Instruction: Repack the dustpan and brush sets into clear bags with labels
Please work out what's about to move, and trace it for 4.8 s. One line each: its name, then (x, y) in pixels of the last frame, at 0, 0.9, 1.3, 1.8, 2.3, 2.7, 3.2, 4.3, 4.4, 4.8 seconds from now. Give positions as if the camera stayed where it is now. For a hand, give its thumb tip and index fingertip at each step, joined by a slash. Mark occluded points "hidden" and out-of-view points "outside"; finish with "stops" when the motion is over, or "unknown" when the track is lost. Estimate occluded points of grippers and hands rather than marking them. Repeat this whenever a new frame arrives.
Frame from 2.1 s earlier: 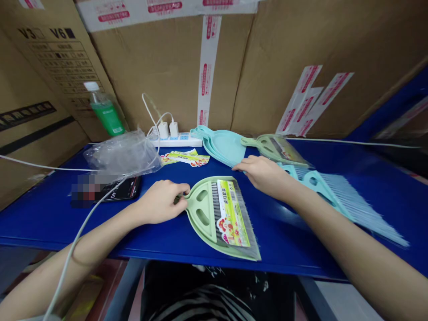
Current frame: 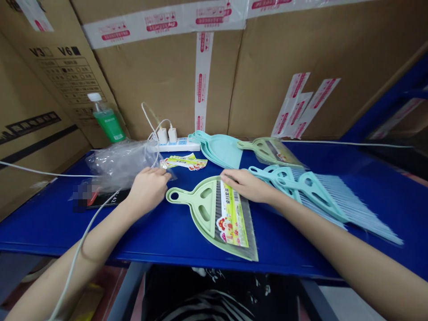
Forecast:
green dustpan and brush set: (216, 214) (235, 213) (227, 210) (224, 212) (225, 215) (227, 211) (226, 210) (223, 211) (224, 210) (224, 207)
clear plastic bag: (127, 169) (153, 189) (153, 190) (158, 197) (159, 197) (160, 197) (160, 196) (163, 197) (164, 197) (168, 195)
yellow and white paper label: (231, 214) (254, 214) (244, 212) (240, 214) (241, 217) (242, 214) (241, 212) (236, 212) stops
left hand: (161, 183)/(167, 185) (171, 218)/(175, 229) (179, 215)/(178, 225) (173, 188)/(177, 190) (179, 211)/(188, 194) (182, 211)/(188, 188) (173, 199)/(184, 183) (174, 196)/(193, 176) (174, 196)/(192, 180) (184, 201)/(189, 215)
right hand: (220, 177)/(224, 186) (229, 173)/(239, 183) (229, 173)/(238, 184) (227, 174)/(226, 183) (227, 175)/(225, 186) (228, 173)/(230, 184) (230, 172)/(231, 184) (230, 170)/(235, 183) stops

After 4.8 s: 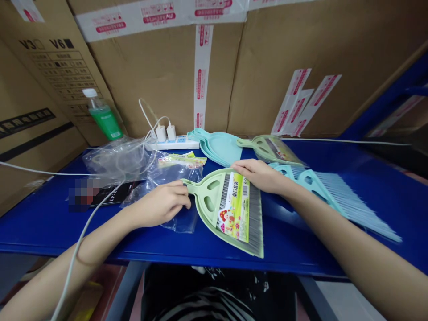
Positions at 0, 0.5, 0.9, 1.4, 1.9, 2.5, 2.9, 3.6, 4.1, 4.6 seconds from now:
green dustpan and brush set: (223, 206) (220, 208) (218, 208) (218, 205) (220, 205) (216, 210) (213, 213) (209, 208) (208, 193) (206, 193)
clear plastic bag: (166, 194) (167, 193) (170, 191) (173, 196) (175, 197) (186, 204) (183, 207) (182, 205) (185, 198) (185, 198)
yellow and white paper label: (235, 208) (233, 209) (230, 209) (230, 205) (232, 205) (229, 211) (225, 214) (219, 210) (217, 192) (215, 194)
left hand: (183, 200)/(188, 214) (194, 215)/(196, 212) (183, 201)/(187, 203) (161, 170)/(162, 172) (147, 179)/(148, 187) (166, 182)/(166, 190) (170, 186)/(166, 196) (164, 184)/(159, 198) (162, 184)/(157, 200) (160, 186)/(155, 200)
right hand: (231, 167)/(237, 178) (230, 168)/(235, 180) (228, 169)/(235, 180) (231, 168)/(235, 179) (231, 168)/(235, 179) (230, 170)/(233, 174) (225, 174)/(224, 179) (223, 170)/(221, 177) (230, 168)/(217, 165) (220, 187)/(211, 171)

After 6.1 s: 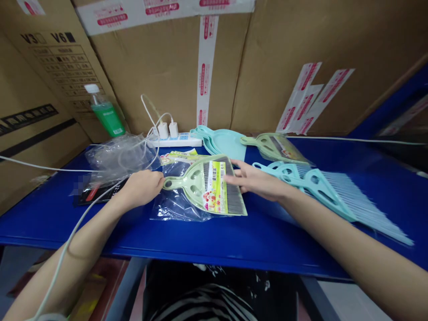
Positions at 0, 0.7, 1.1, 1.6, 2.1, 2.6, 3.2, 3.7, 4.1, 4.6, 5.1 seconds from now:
clear plastic bag: (189, 190) (188, 190) (189, 188) (190, 188) (189, 187) (188, 194) (191, 196) (197, 198) (197, 197) (195, 194) (195, 191)
left hand: (161, 178)/(155, 191) (161, 173)/(159, 176) (201, 208)/(213, 203) (192, 201)/(204, 210) (193, 204)/(199, 204) (200, 203)/(202, 209) (156, 176)/(152, 183) (159, 185)/(160, 192) (160, 186)/(160, 194) (157, 182)/(159, 190) (156, 181)/(156, 188)
right hand: (217, 178)/(216, 162) (219, 188)/(222, 163) (219, 191)/(217, 160) (222, 184)/(219, 151) (218, 187)/(217, 155) (215, 190)/(217, 157) (221, 189)/(220, 155) (225, 192)/(222, 157) (225, 191)/(218, 169) (223, 174)/(230, 170) (224, 179)/(221, 164)

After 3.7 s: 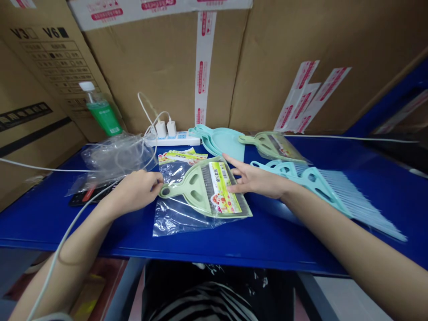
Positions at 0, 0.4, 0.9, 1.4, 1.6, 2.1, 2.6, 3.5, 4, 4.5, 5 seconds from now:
green dustpan and brush set: (205, 189) (205, 189) (203, 187) (200, 183) (200, 180) (201, 178) (199, 182) (199, 184) stops
clear plastic bag: (195, 197) (195, 196) (193, 193) (193, 191) (191, 189) (193, 188) (195, 190) stops
yellow and white paper label: (223, 188) (222, 188) (220, 186) (216, 181) (215, 177) (215, 174) (210, 179) (210, 182) (210, 183) stops
left hand: (157, 185)/(158, 192) (157, 186)/(158, 194) (155, 182)/(156, 190) (154, 181)/(154, 188) (154, 181)/(154, 188) (156, 182)/(154, 189) (153, 180)/(152, 188) stops
right hand: (223, 191)/(220, 156) (224, 190)/(216, 168) (221, 173)/(229, 168) (223, 178)/(220, 163) (219, 178)/(211, 165) (221, 168)/(209, 169) (218, 174)/(215, 177) (217, 189)/(209, 179) (216, 189)/(208, 179) (214, 192)/(206, 177) (215, 187)/(203, 175)

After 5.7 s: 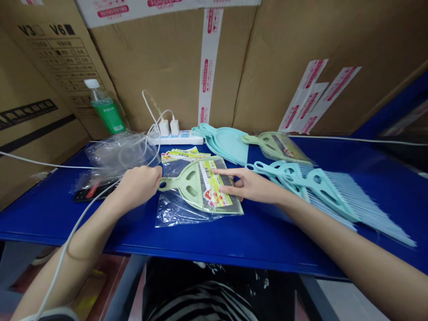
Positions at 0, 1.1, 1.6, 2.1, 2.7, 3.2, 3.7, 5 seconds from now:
green dustpan and brush set: (201, 186) (201, 185) (197, 187) (192, 188) stops
left hand: (157, 176)/(154, 183) (155, 178)/(153, 184) (153, 176)/(151, 182) (149, 176)/(147, 180) stops
right hand: (215, 190)/(204, 170) (224, 178)/(219, 158) (222, 182)/(219, 159) (225, 185)/(219, 160) (229, 186)/(217, 181) (220, 191)/(226, 196) (217, 194)/(240, 203) (216, 191)/(208, 188)

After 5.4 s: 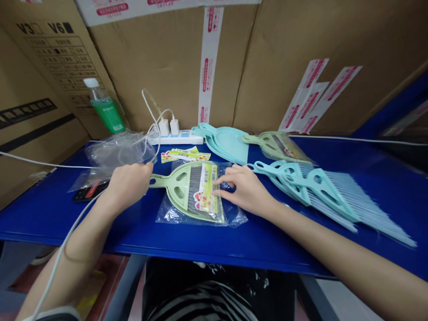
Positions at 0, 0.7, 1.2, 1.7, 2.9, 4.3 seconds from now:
green dustpan and brush set: (190, 190) (189, 190) (189, 190) (188, 190) (209, 189) (209, 185)
clear plastic bag: (201, 194) (201, 194) (201, 194) (200, 196) (217, 207) (213, 200)
yellow and white paper label: (207, 188) (206, 189) (206, 189) (205, 190) (214, 201) (212, 198)
left hand: (146, 175)/(146, 176) (148, 174)/(146, 178) (145, 174)/(145, 179) (167, 174)/(164, 178) (171, 199)/(185, 216) (188, 235)/(182, 222)
right hand: (211, 192)/(212, 189) (221, 178)/(216, 175) (227, 180)/(223, 175) (228, 173)/(223, 170) (234, 187)/(224, 173) (235, 214)/(217, 167)

